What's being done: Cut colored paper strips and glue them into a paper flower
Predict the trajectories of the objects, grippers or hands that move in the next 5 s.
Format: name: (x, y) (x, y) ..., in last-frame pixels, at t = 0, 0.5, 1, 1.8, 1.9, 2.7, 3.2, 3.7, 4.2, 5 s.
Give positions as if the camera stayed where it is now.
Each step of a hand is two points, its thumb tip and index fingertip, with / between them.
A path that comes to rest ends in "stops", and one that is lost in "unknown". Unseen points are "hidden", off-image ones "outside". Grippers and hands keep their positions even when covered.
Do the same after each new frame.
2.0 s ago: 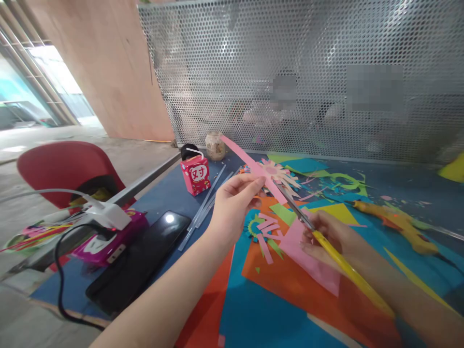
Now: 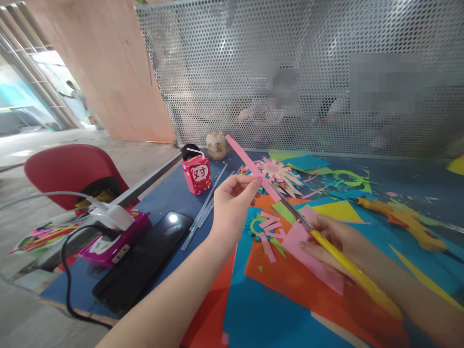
long pink paper strip: (253, 168) (253, 168) (255, 169) (255, 169) (254, 170) (258, 174) (262, 176) (263, 177) (265, 178) (269, 180)
left hand: (264, 178)/(259, 183) (264, 177)/(260, 182) (265, 177)/(261, 184) (267, 179)/(266, 190) (267, 178)/(266, 190) (271, 182)/(269, 193) (274, 185)/(272, 196) (274, 185)/(271, 196) (270, 182)/(269, 194) (273, 185)/(274, 197)

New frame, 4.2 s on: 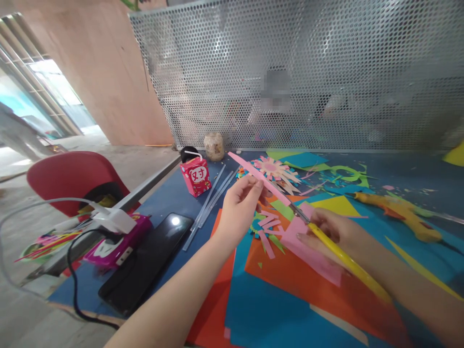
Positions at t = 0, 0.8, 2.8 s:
long pink paper strip: (260, 177) (265, 178) (271, 186)

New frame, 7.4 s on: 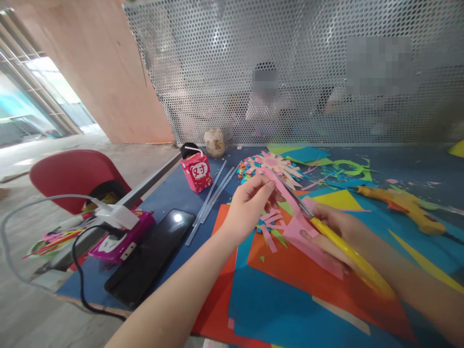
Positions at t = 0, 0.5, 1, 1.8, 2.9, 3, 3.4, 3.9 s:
yellow-handled scissors: (320, 226) (321, 225) (339, 201) (344, 190) (358, 176) (354, 178) (350, 182) (349, 201)
long pink paper strip: (283, 191) (282, 192) (285, 194) (324, 179) (351, 181) (347, 181) (324, 187) (261, 152)
left hand: (277, 182)/(274, 196) (277, 182)/(274, 197) (275, 183)/(276, 197) (287, 223)/(295, 196) (328, 167)/(323, 165) (328, 174)/(330, 179) (311, 202)/(311, 197) (250, 166)/(247, 165)
right hand: (296, 231)/(307, 228) (300, 233)/(312, 227) (308, 205)/(313, 209) (314, 198)/(336, 189) (335, 185)/(360, 177) (333, 186)/(357, 177) (317, 192)/(335, 188) (322, 202)/(333, 208)

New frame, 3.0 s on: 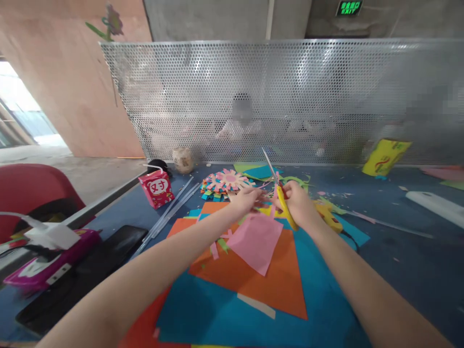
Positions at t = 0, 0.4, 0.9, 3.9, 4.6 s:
yellow-handled scissors: (280, 192) (272, 196) (268, 211) hidden (255, 222)
long pink paper strip: (276, 195) (256, 200) (208, 172) (224, 195) (226, 185)
left hand: (266, 190)/(270, 194) (248, 213)/(250, 209) (198, 184)/(198, 182) (215, 200)/(213, 198) (213, 195)/(209, 194)
right hand: (266, 199)/(283, 192) (249, 205)/(265, 200) (249, 213)/(262, 217) unknown

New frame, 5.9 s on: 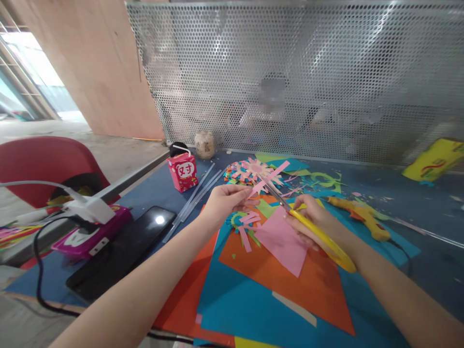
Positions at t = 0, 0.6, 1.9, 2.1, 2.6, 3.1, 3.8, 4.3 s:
yellow-handled scissors: (299, 217) (295, 220) (295, 219) (294, 221) (293, 222) (295, 222) (294, 226) (298, 240)
long pink paper strip: (268, 178) (265, 179) (268, 179) (265, 181) (262, 184) (253, 198) hidden hidden
green and blue paper flower: (238, 221) (238, 221) (238, 221) (238, 221) (238, 221) (238, 221) (238, 221) (250, 226)
left hand: (255, 191)/(253, 192) (254, 189)/(253, 189) (256, 192)/(254, 192) (253, 185)/(253, 189) (259, 194)/(255, 193) (254, 196)/(253, 197) (242, 208)/(254, 207) (262, 218)/(266, 216)
right hand: (279, 216)/(295, 210) (277, 219)/(293, 213) (278, 218)/(295, 212) (278, 221)/(294, 213) (277, 222)/(293, 214) (280, 217)/(296, 212) (290, 218)/(298, 215) (274, 218)/(272, 218)

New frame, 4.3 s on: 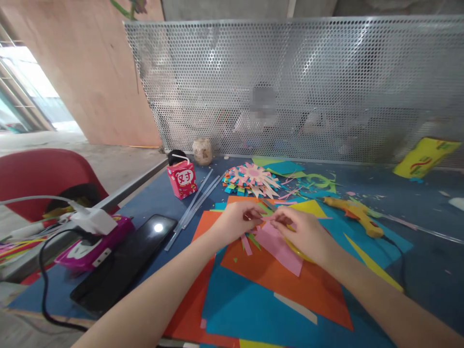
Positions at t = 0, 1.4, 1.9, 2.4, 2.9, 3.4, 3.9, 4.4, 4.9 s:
green and blue paper flower: (250, 230) (260, 206) (263, 204) (275, 204) (269, 204) (272, 213) (252, 191) (253, 202) (249, 199)
left hand: (262, 221)/(265, 219) (253, 203)/(261, 200) (274, 231)/(278, 237) (271, 216)/(259, 192) (264, 203)/(257, 200) (260, 197)/(267, 197) (255, 198)/(247, 198) (250, 203)/(243, 207) (247, 200)/(243, 204)
right hand: (273, 221)/(271, 221) (277, 206)/(274, 211) (272, 214)/(273, 215) (280, 205)/(286, 207) (278, 207)/(277, 207) (275, 214)/(274, 213) (272, 225)/(267, 214) (270, 223)/(261, 218) (268, 226)/(257, 213)

